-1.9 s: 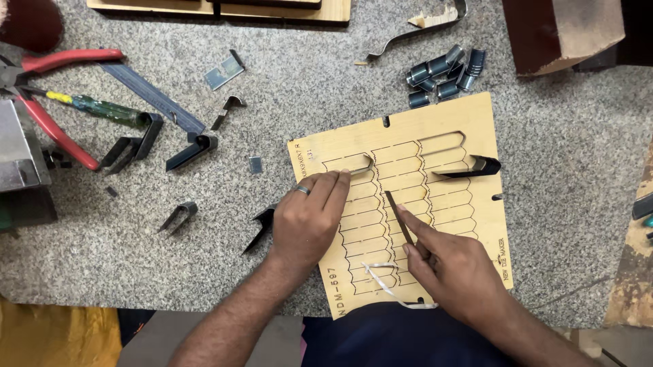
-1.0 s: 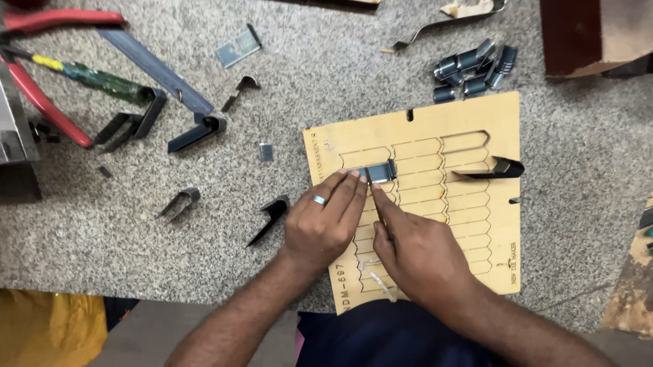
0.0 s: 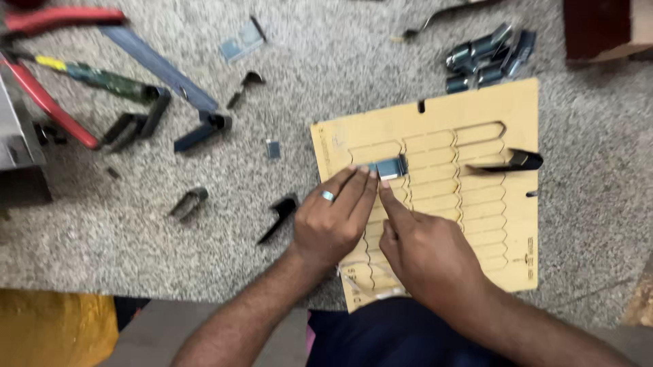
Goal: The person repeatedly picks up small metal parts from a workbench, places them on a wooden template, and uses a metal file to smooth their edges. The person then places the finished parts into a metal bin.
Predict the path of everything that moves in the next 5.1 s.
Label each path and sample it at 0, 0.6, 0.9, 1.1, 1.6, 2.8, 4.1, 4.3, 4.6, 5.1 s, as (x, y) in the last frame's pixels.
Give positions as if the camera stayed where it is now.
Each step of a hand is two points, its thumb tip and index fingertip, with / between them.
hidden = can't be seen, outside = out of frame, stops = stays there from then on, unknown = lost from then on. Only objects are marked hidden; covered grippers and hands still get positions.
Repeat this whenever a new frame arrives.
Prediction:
flat metal file: (383, 194) (404, 223) (424, 228) (434, 215) (434, 219) (439, 225) (439, 226) (436, 224) (426, 222) (394, 196)
hooked blue steel strip: hidden hidden hidden hidden (145, 94) hidden (387, 153) (385, 154) (385, 161) (383, 166)
left hand: (366, 190)/(371, 175) (355, 192)/(359, 174) (232, 163)/(236, 157) (186, 177)/(189, 172) (132, 118)/(125, 116) (165, 160)/(165, 143) (352, 180)/(372, 156) (358, 177)/(370, 158) (361, 178)/(369, 164) (360, 187)/(367, 168)
right hand: (385, 236)/(386, 190) (413, 268)/(406, 217) (429, 263)/(428, 216) (441, 255)/(443, 216) (440, 252)/(442, 212) (441, 259)/(441, 210) (439, 258)/(436, 206) (436, 259)/(433, 206) (430, 257)/(424, 201) (395, 228)/(394, 179)

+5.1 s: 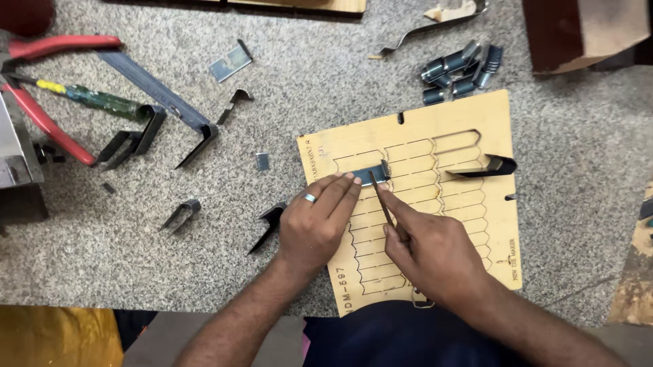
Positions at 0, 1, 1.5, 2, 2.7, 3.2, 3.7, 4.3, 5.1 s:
flat metal file: (383, 204) (367, 196) (366, 197) (367, 200) (432, 226) (429, 222) (425, 222) (423, 218) (430, 229)
left hand: (349, 197)/(354, 179) (351, 194)/(354, 180) (348, 194)/(353, 180) (349, 193)/(353, 180) (202, 157)/(200, 160) (140, 163)/(136, 160) (110, 141)/(106, 137) (172, 158)/(167, 155) (332, 184)/(346, 168)
right hand: (386, 235)/(382, 188) (372, 236)/(369, 193) (368, 239)/(365, 192) (374, 240)/(369, 194) (438, 258)/(437, 219) (439, 256)/(435, 218) (435, 255)/(431, 213) (433, 251)/(427, 209) (436, 257)/(431, 211)

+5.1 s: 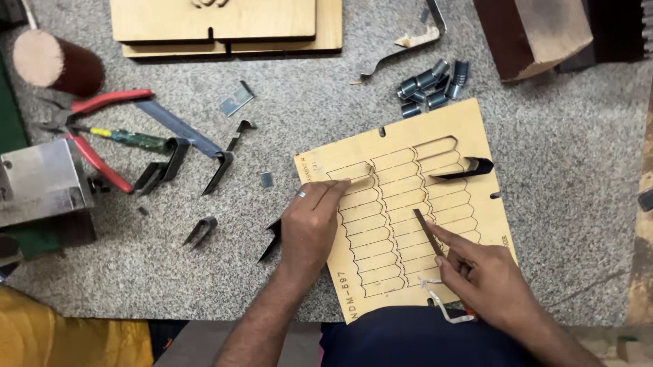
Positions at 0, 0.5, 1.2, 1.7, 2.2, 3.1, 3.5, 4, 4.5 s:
flat metal file: (428, 234) (428, 230) (397, 225) (362, 211) (357, 200) (354, 196) (363, 206) (417, 245) (418, 239)
left hand: (331, 195)/(342, 180) (332, 194)/(343, 178) (340, 199)/(344, 183) (341, 200)/(344, 185) (341, 200)/(344, 186) (338, 197)/(342, 182) (341, 195)/(344, 178) (193, 197)/(193, 195) (157, 167)/(153, 167)
right hand: (435, 261)/(429, 218) (434, 258)/(426, 214) (403, 257)/(394, 208) (362, 236)/(359, 195) (363, 239)/(361, 200) (362, 237)/(360, 195) (371, 249)/(366, 207) (428, 276)/(423, 237) (430, 273)/(424, 238)

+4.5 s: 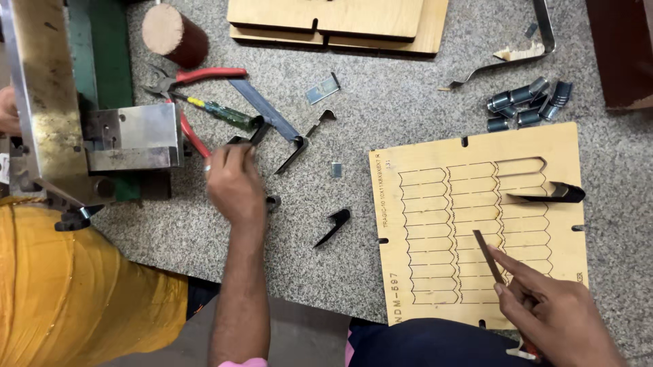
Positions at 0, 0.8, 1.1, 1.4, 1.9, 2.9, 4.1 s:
flat metal file: (489, 258) (493, 251) (495, 249) (498, 252) (501, 252) (490, 253) (447, 232)
hooked blue steel strip: (257, 136) (288, 160) (280, 162) (281, 160) (283, 165) (441, 194) (440, 203)
left hand: (248, 150)/(244, 149) (286, 172)/(277, 165) (269, 174)/(264, 168) (271, 177)/(269, 167) (264, 179)/(264, 173) (416, 208)/(426, 197) (423, 217)/(427, 207)
right hand: (499, 295)/(494, 258) (503, 287)/(498, 250) (500, 282)/(497, 238) (503, 283)/(500, 239) (505, 282)/(500, 235) (494, 282)/(486, 236) (446, 260)/(444, 217)

